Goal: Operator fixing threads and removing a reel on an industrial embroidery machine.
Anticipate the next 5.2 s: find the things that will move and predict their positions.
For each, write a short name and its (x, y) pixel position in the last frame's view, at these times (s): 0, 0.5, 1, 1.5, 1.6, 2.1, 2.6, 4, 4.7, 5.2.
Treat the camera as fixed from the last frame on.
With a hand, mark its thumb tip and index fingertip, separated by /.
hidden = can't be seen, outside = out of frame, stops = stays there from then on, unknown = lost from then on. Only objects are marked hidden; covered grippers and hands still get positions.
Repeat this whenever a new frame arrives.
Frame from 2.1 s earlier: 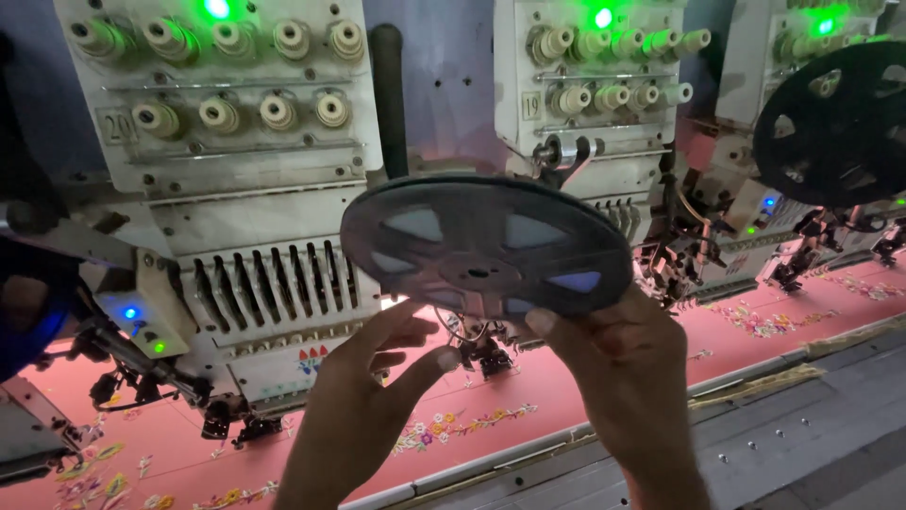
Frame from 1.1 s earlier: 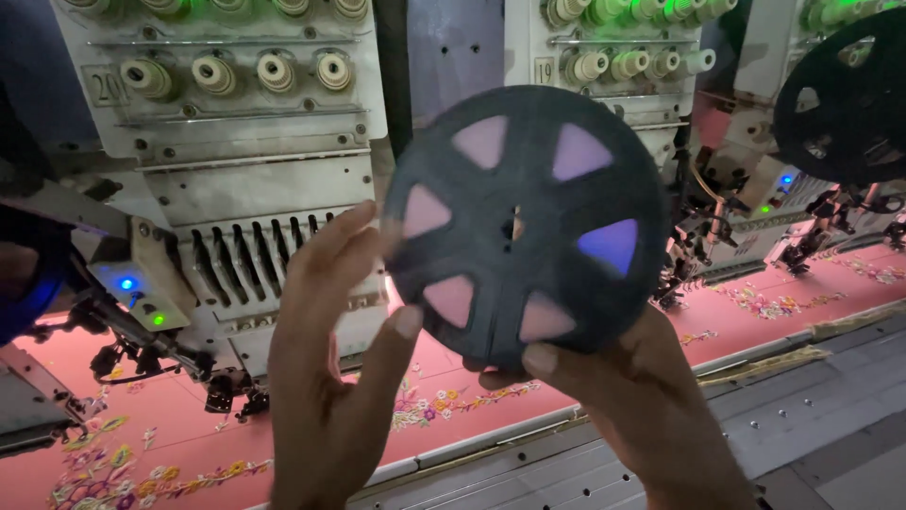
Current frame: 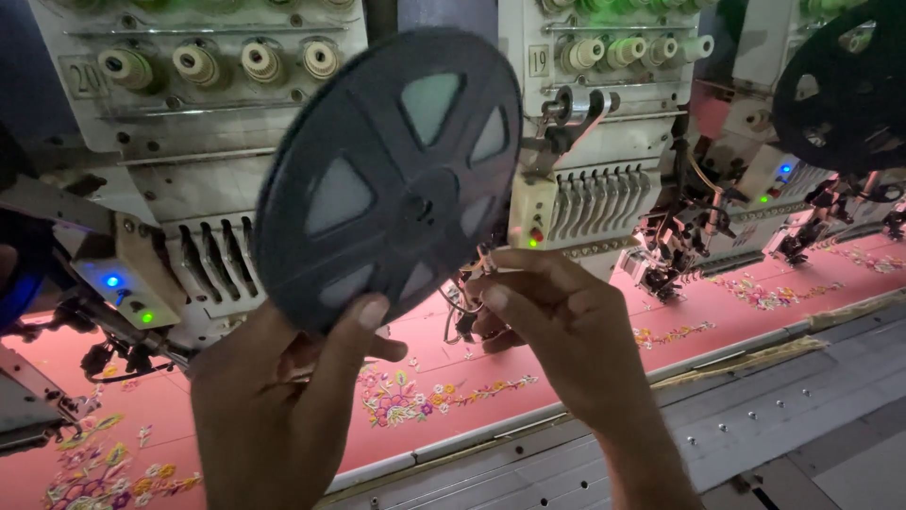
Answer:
black reel filled with sequin tape: (389, 184) (376, 165) (321, 158) (283, 148) (289, 148) (297, 151) (285, 152) (277, 155) (343, 174) (386, 176)
left hand: (370, 307)/(372, 305) (362, 301)/(367, 304) (338, 286)/(338, 269) (327, 280)/(314, 263) (331, 277)/(316, 256) (339, 282)/(322, 261) (337, 284)/(317, 259) (321, 280)/(302, 251) (357, 285)/(354, 277) (399, 236)/(416, 200)
right hand: (493, 290)/(488, 264) (526, 281)/(516, 271) (530, 281)/(516, 274) (522, 284)/(507, 278) (521, 287)/(506, 278) (500, 330)/(483, 323) (460, 364)/(476, 345) (443, 334)/(436, 341) (419, 328)/(416, 327) (421, 301)/(434, 328)

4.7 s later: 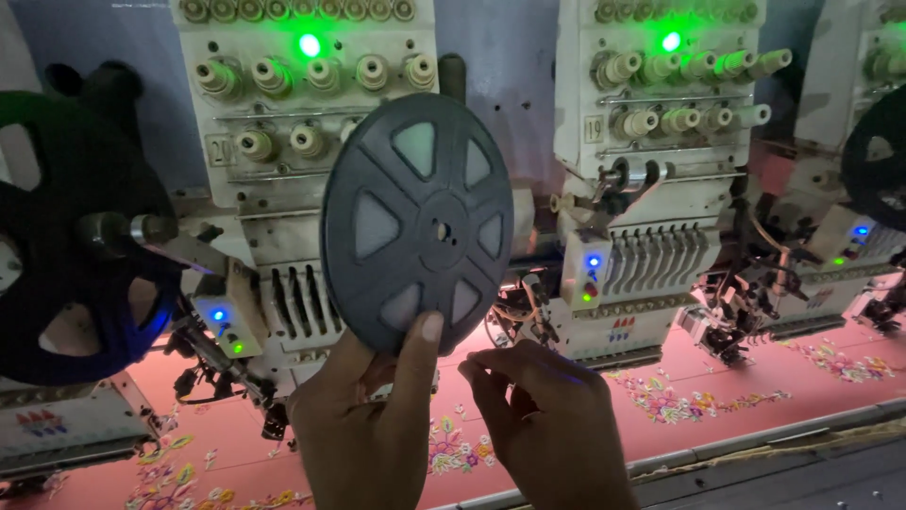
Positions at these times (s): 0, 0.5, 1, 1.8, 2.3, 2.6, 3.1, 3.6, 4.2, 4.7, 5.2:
black reel filled with sequin tape: (418, 227) (455, 238) (490, 283) (536, 189) (551, 186) (602, 164) (600, 175) (611, 181) stops
left hand: (424, 327)/(420, 318) (468, 284)/(483, 252) (501, 327)/(482, 317) (564, 207)/(568, 243) (588, 206)/(593, 245) (713, 108)/(645, 205) (585, 174)/(589, 166) (580, 179)/(578, 172) (580, 184)/(603, 175) (505, 417)/(505, 395) (522, 382)/(519, 362)
right hand: (474, 370)/(471, 370) (476, 344)/(487, 371) (543, 367)/(527, 334) (577, 193)/(560, 178) (594, 188)/(584, 181) (622, 238)/(616, 159) (607, 203)/(622, 215) (613, 218)/(637, 230) (559, 338)/(573, 305) (532, 385)/(518, 381) (569, 418)/(546, 413)

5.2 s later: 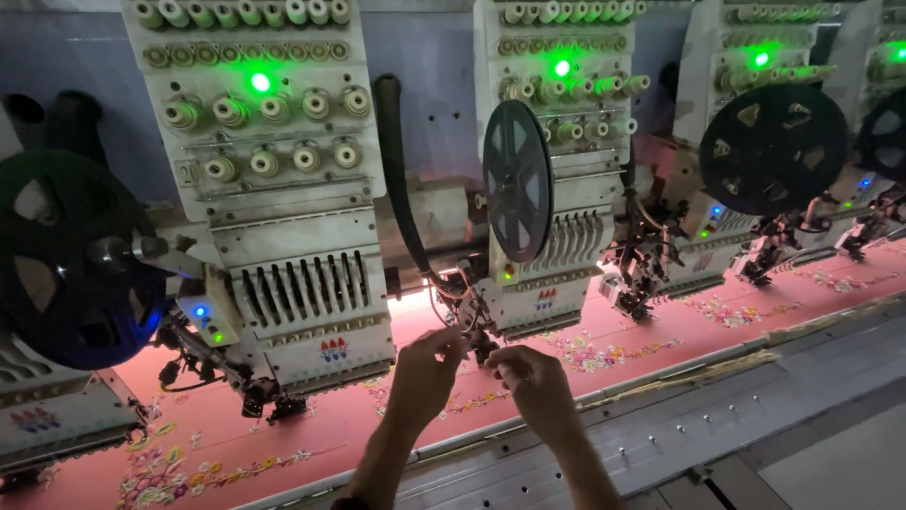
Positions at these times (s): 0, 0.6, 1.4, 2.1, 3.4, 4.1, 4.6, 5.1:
left hand: (465, 343)/(463, 327) (447, 396)/(449, 369) (454, 407)/(457, 386) (445, 402)/(453, 386) (445, 393)/(448, 397) (434, 393)/(440, 399) (440, 403)/(440, 410) (449, 416)/(444, 421)
right hand: (504, 368)/(486, 366) (505, 392)/(492, 388) (505, 402)/(495, 393) (503, 403)/(494, 396) (499, 404)/(492, 398) (496, 405)/(488, 397) (495, 407)/(488, 399) (517, 415)/(507, 387)

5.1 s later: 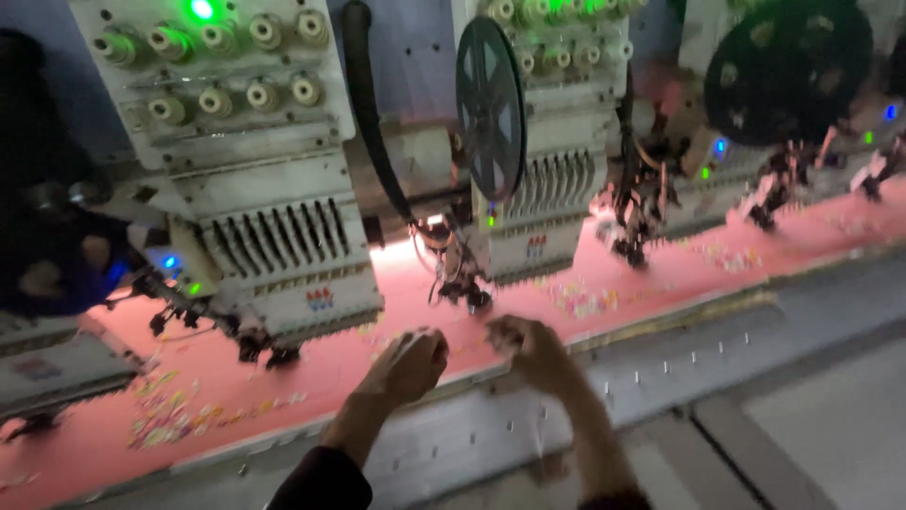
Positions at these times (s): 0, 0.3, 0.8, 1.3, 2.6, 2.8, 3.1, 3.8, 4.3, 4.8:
left hand: (437, 345)/(431, 349) (430, 428)/(434, 428) (445, 509)/outside outside outside outside outside unknown
right hand: (501, 343)/(492, 317) (506, 357)/(488, 343) (540, 438)/(527, 428) outside/(571, 498) outside outside outside outside unknown

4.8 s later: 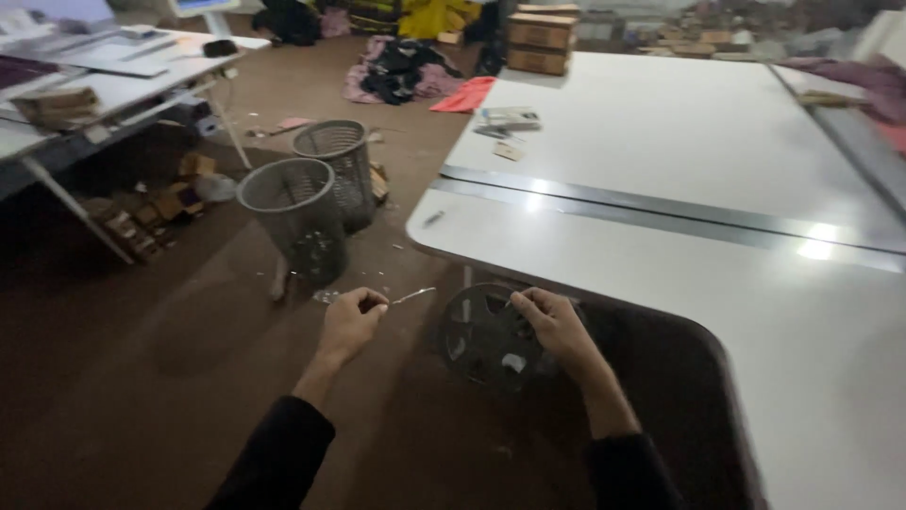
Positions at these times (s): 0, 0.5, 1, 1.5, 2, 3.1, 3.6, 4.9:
empty black spoked reel: (493, 337) (370, 286) (268, 214) (48, 259) outside outside outside hidden
short strip of shiny sequin tape: (411, 296) (292, 262) hidden hidden hidden hidden hidden hidden
left hand: (384, 308)/(386, 303) (289, 265)/(295, 266) (231, 215)/(230, 218) outside outside outside outside outside
right hand: (514, 293)/(507, 308) (379, 242)/(379, 258) (280, 178)/(279, 194) (84, 237)/(86, 243) outside outside outside outside

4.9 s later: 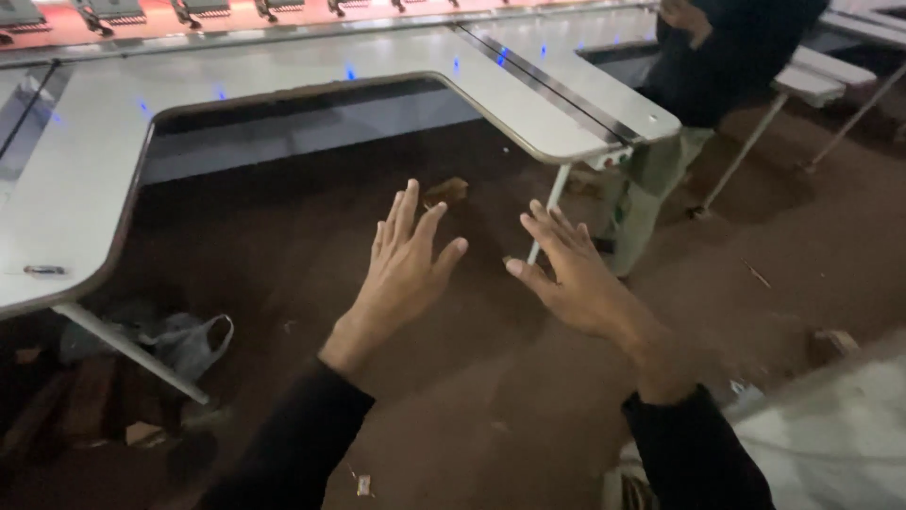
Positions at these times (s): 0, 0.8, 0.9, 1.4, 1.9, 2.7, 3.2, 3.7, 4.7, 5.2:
left hand: (468, 246)/(443, 212) (424, 106)/(405, 81) (422, 99)/(403, 74) (413, 54)/(398, 28) (391, 38)/(377, 13) (384, 3)/outside (393, 5)/outside (340, 4)/outside (328, 6)/outside (336, 15)/(330, 6)
right hand: (509, 266)/(524, 222) (458, 102)/(469, 76) (457, 96)/(466, 69) (450, 53)/(459, 28) (427, 37)/(434, 15) (421, 0)/outside (424, 8)/outside (370, 2)/outside (348, 6)/(349, 4) (359, 14)/(363, 17)

